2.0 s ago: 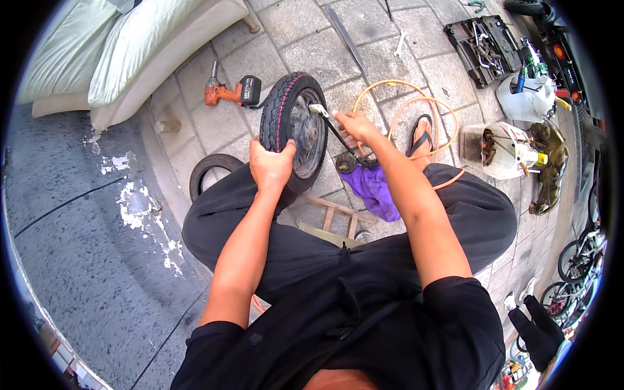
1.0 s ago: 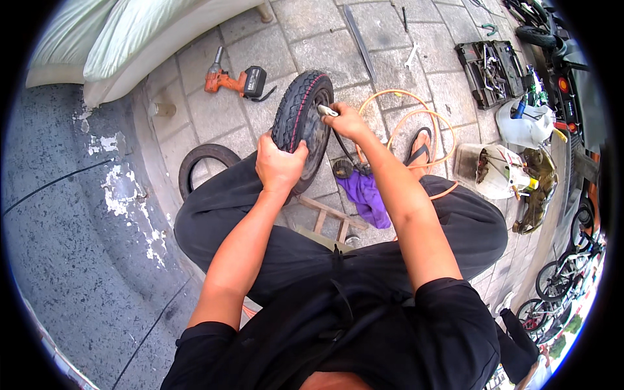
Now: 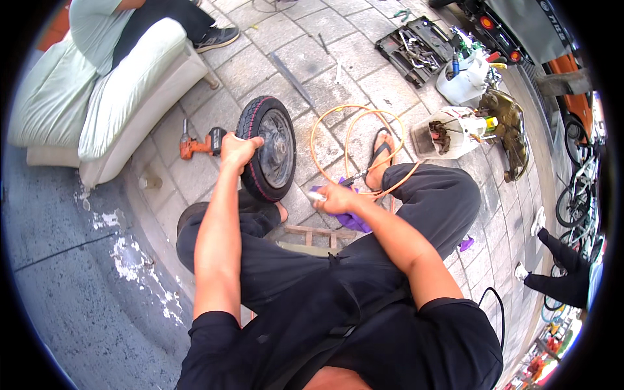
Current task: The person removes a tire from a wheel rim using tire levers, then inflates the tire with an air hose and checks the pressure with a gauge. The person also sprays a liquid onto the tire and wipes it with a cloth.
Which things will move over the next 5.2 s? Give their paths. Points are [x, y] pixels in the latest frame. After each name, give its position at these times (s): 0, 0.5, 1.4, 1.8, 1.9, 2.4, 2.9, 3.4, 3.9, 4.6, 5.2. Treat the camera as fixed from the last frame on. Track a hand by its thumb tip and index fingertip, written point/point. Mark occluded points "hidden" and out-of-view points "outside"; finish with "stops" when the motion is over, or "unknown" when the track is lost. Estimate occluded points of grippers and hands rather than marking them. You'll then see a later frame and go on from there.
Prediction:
black scooter wheel with tire: [267, 148] [286, 114] stops
tire inflator with gauge and short black hose: [341, 185] [322, 189] [318, 180] stops
small metal valve core tool: hidden hidden hidden hidden hidden hidden hidden hidden [380, 94] [309, 106] [301, 113]
left hand: [256, 142]/[242, 139] [291, 87]/[285, 71] [281, 89]/[279, 81] [270, 130]/[265, 121] [277, 126]/[273, 114] [275, 144]/[274, 139] [272, 146]/[270, 139] [274, 144]/[276, 134] [295, 123]/[295, 115] [295, 128]/[301, 117] [293, 130]/[299, 117]
right hand: [316, 206]/[317, 200] [294, 209]/[288, 202] [383, 91]/[387, 95] [388, 96]/[393, 102] [386, 92]/[392, 98] [300, 113]/[302, 116] [298, 116]/[302, 119] [324, 108]/[329, 106] [382, 94]/[386, 91] [314, 104]/[314, 103] [303, 113]/[304, 111]

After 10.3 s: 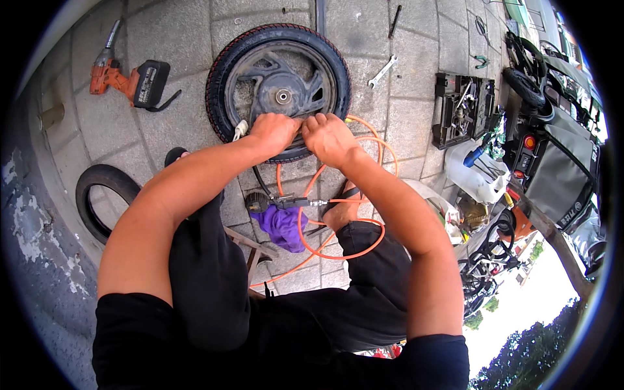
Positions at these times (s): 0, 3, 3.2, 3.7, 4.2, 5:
small metal valve core tool: [304, 120] [433, 250] [435, 245] [438, 232] hidden hidden
left hand: [294, 129]/[292, 129] [386, 300]/[398, 270] [368, 297]/[379, 271] [398, 285]/[416, 259] [258, 187]/[246, 144] [266, 100]/[261, 100]
right hand: [313, 137]/[312, 131] [434, 254]/[430, 250] [434, 248]/[430, 245] [437, 241]/[434, 238] [412, 260]/[410, 256] [272, 165]/[274, 157]

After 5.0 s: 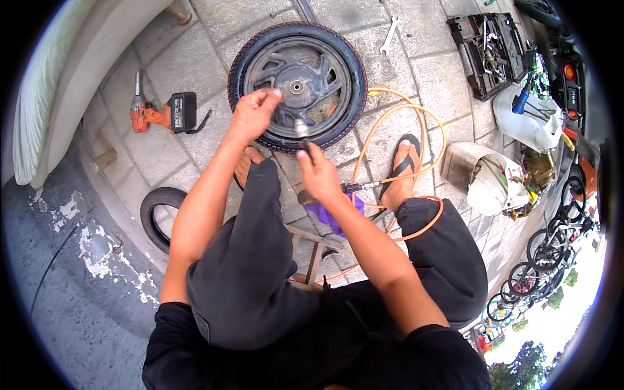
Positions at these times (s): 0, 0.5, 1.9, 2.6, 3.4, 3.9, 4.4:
tire inflator with gauge and short black hose: [309, 193] [327, 181] [331, 183] [332, 176] [370, 203] [374, 201] [379, 196]
left hand: [279, 96]/[279, 98] [319, 106]/[323, 118] [328, 105]/[330, 117] [325, 100]/[326, 116] [331, 115]/[326, 114] stops
right hand: [303, 153]/[306, 146] [340, 129]/[327, 145] [334, 111]/[325, 132] [335, 123]/[331, 127] [390, 218]/[388, 193] [385, 210]/[394, 194] [394, 202]/[399, 192]

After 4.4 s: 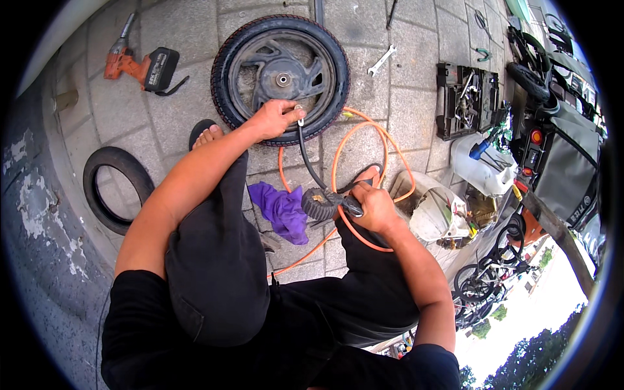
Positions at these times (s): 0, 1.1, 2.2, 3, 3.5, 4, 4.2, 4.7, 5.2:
tire inflator with gauge and short black hose: [327, 202] [323, 161] [330, 158] [328, 158] stops
right hand: [348, 208]/[354, 199] [334, 191]/[341, 197] [341, 190]/[342, 195] [342, 196]/[332, 192] [335, 187]/[339, 193] [337, 189]/[341, 194] [336, 189]/[342, 195] [339, 189]/[346, 195] [337, 191]/[334, 190]

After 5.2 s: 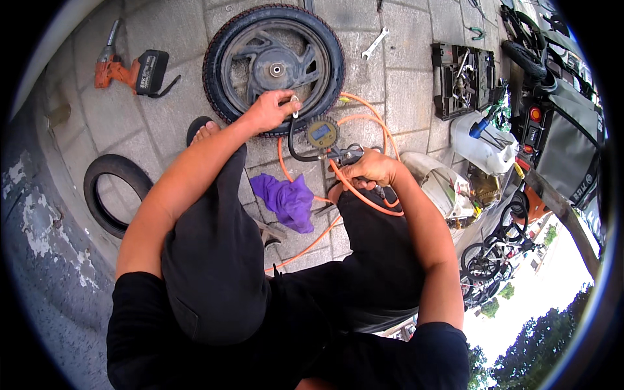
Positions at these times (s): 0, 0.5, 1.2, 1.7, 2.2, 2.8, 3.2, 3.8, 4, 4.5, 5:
tire inflator with gauge and short black hose: [325, 142] [326, 141] [324, 144] [320, 150] [373, 168] [383, 247] hidden hidden hidden hidden hidden
orange air hose: [371, 119] [371, 119] [371, 119] [371, 119] [381, 127] [382, 156] [378, 162] [370, 234] stops
left hand: [300, 106]/[293, 95] [300, 104]/[293, 93] [298, 121]/[298, 93] [295, 108]/[298, 93] [277, 90]/[285, 61] unknown
right hand: [340, 178]/[338, 177] [341, 174]/[333, 170] [339, 176]/[342, 180] [340, 177]/[344, 178] [394, 194]/[391, 171] [374, 248]/[371, 246] [346, 254]/[352, 247] [368, 284]/[367, 276] [341, 349]/[338, 341] [315, 375]/[307, 370] [316, 377]/[315, 373]

